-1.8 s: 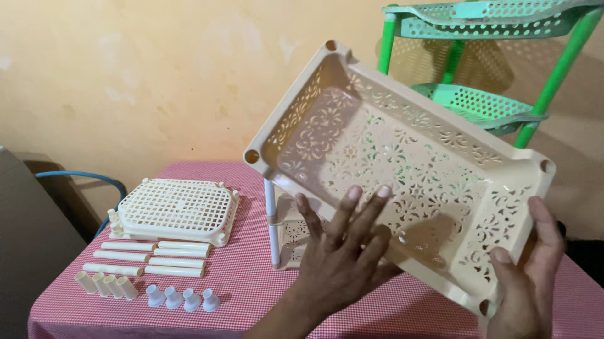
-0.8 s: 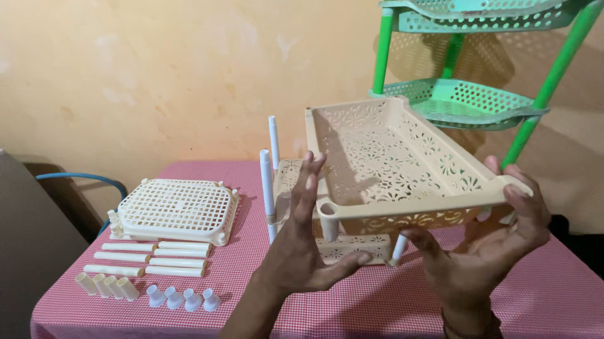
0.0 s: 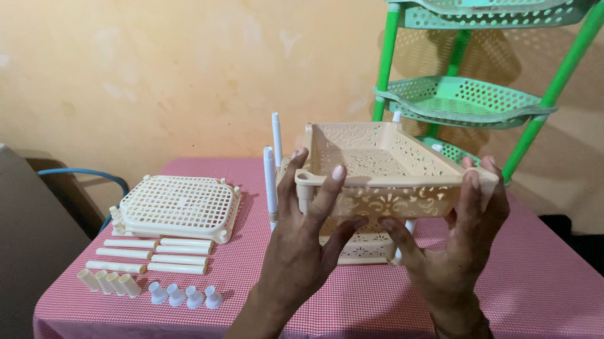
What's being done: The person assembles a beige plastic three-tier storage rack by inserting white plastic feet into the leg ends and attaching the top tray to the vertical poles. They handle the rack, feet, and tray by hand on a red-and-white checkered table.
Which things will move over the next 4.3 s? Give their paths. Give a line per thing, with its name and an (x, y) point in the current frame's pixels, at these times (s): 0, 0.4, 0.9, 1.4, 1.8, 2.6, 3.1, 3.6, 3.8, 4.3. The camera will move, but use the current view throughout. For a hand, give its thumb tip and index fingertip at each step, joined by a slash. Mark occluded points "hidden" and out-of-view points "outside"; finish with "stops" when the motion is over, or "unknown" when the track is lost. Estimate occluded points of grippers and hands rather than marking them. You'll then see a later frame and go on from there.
beige floral-pattern tray: (382, 171) (381, 170) (374, 165) (361, 160) (402, 174) (426, 154) (405, 223) (411, 213) (413, 202) (384, 199)
left hand: (361, 226)/(340, 171) (361, 224)/(341, 173) (357, 229)/(341, 188) (352, 242)/(348, 224) (345, 272)/(340, 287) (332, 185)/(304, 149) (321, 200)/(308, 182) (349, 221)/(313, 160) (374, 307)/(288, 192) (369, 272)/(359, 212)
right hand: (382, 223)/(474, 176) (380, 221)/(444, 178) (377, 223)/(463, 186) (483, 214)/(493, 163) (446, 154)/(447, 125) (450, 190)/(502, 160) (465, 302)/(542, 209) (435, 289)/(477, 271) (434, 281)/(456, 282) (396, 267)/(415, 267)

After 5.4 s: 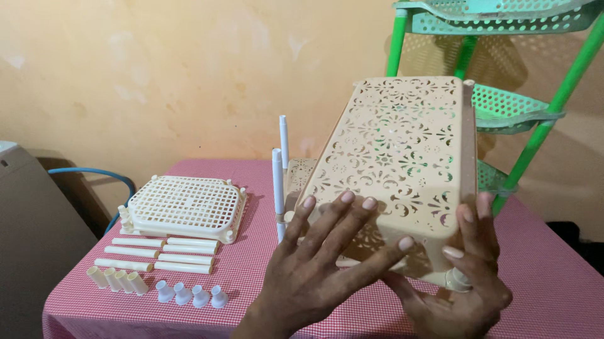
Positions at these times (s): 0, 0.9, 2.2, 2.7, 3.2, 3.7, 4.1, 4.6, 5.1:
beige floral-pattern tray: (396, 169) (402, 219) (382, 189) (379, 177) (373, 189) (374, 181) (364, 190) (373, 191) (372, 184)
left hand: (373, 266)/(399, 242) (323, 330)/(314, 327) (282, 234)/(243, 179) (247, 219)/(221, 184) (298, 285)/(257, 187) (287, 251)/(262, 197) (299, 240)/(259, 190) (271, 232)/(259, 198) (290, 245)/(273, 209)
right hand: (372, 266)/(456, 249) (514, 187)/(530, 139) (552, 267)/(522, 220) (511, 209)/(503, 188) (525, 195)/(491, 185) (500, 243)/(477, 194) (468, 231)/(469, 194) (483, 229)/(473, 219) (516, 244)/(482, 199)

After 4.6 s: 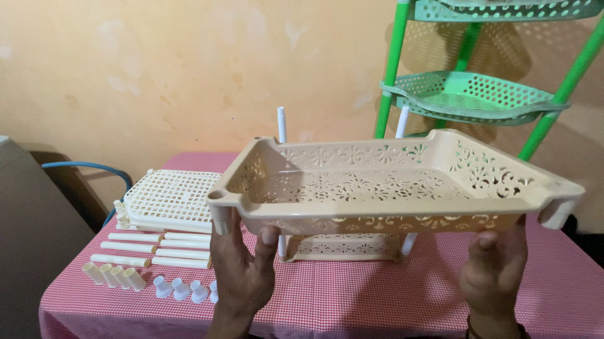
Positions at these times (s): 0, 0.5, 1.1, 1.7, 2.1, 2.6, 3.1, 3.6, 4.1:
beige floral-pattern tray: (377, 186) (378, 179) (460, 189) (580, 224) (557, 237) (524, 267) (518, 293) (517, 292) (506, 275)
left hand: (272, 228)/(259, 193) (291, 241)/(273, 204) (391, 267)/(342, 195) (546, 289)/(501, 206) (528, 280)/(493, 212) (502, 270)/(460, 239) (480, 283)/(452, 265) (480, 283)/(450, 263) (507, 280)/(481, 231)
right hand: (489, 226)/(479, 215) (523, 242)/(489, 195) outside outside outside outside outside outside outside

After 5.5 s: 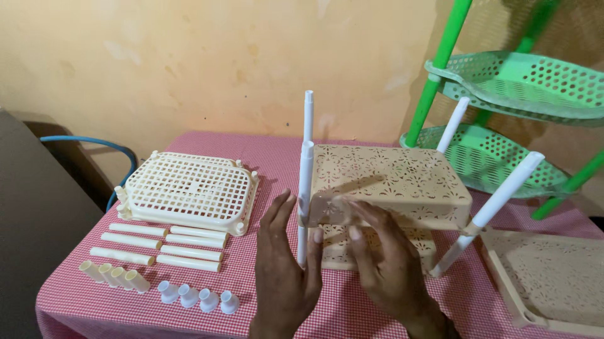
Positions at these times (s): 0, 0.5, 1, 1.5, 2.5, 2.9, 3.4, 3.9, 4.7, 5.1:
white plastic pole: (306, 177) (307, 178) (306, 177) (302, 177) (372, 201) (389, 214) (391, 225) (381, 229) (369, 242) (396, 234)
left hand: (317, 235)/(291, 201) (307, 205)/(307, 193) (307, 205)/(305, 200) (305, 201)/(301, 194) (336, 210)/(325, 184) (368, 220)/(355, 184) (361, 236)/(350, 216) (342, 231)/(341, 222) (335, 244)/(335, 228) (364, 262)/(366, 241)
right hand: (353, 234)/(353, 202) (307, 197)/(308, 176) (304, 191)/(305, 180) (302, 191)/(303, 172) (413, 212)/(414, 194) (426, 234)/(430, 218) (431, 241)/(440, 224) (409, 247)/(416, 241) (389, 256)/(389, 238) (412, 241)/(419, 218)

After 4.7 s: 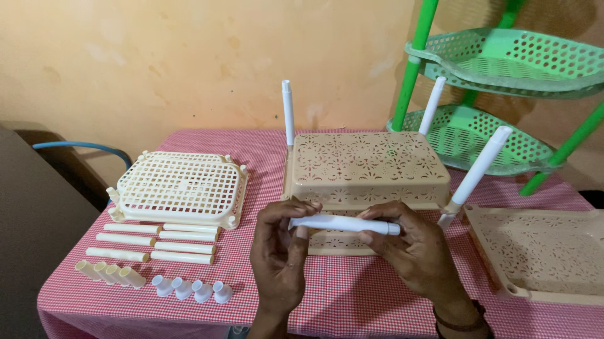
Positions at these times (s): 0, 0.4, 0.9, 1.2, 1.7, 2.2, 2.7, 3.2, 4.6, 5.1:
white plastic pole: (345, 224) (372, 215) (360, 232) (351, 241) (326, 250) (358, 239) (349, 228) (241, 229) (245, 257) (248, 259)
left hand: (306, 227)/(304, 213) (338, 243)/(340, 223) (374, 279)/(363, 252) (345, 252)/(342, 231) (333, 243)/(334, 209) (349, 258)/(345, 231) (317, 233)/(314, 211) (209, 233)/(221, 218) (211, 258)/(219, 254) (216, 259)/(223, 253)
right hand: (365, 236)/(365, 219) (385, 221)/(393, 197) (361, 232)/(360, 195) (359, 260)/(354, 228) (338, 271)/(337, 248) (368, 241)/(361, 229) (380, 238)/(376, 222) (268, 241)/(268, 225) (255, 266)/(255, 251) (257, 269)/(256, 254)

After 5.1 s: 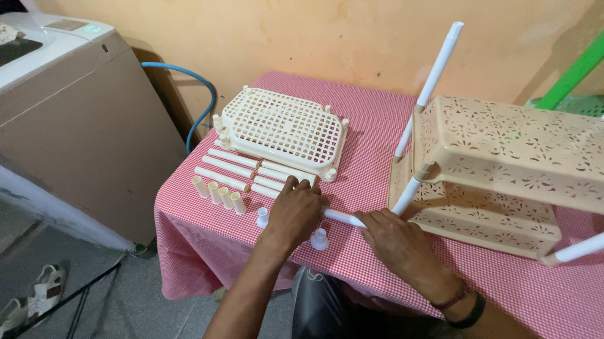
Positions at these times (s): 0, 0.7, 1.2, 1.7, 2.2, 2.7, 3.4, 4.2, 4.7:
white plastic pole: (349, 219) (336, 205) (336, 205) (336, 205) (336, 205) (336, 205) (336, 205) hidden hidden
stack of cream lattice trays: (282, 130) (282, 130) (275, 124) (273, 112) (273, 102) (268, 105) (284, 93) (299, 78) (297, 73)
left hand: (317, 210)/(324, 206) (287, 168)/(285, 122) (262, 162)/(265, 115) (250, 131)/(254, 99) (243, 124)/(247, 93) (236, 118)/(212, 83) (246, 109)/(235, 86) (255, 89)/(251, 73) (253, 82)/(249, 75)
right hand: (360, 232)/(359, 216) (310, 176)/(319, 139) (299, 172)/(303, 137) (291, 140)/(287, 118) (288, 129)/(277, 111) (287, 137)/(295, 101) (302, 124)/(309, 87) (316, 106)/(324, 75) (312, 93)/(319, 68)

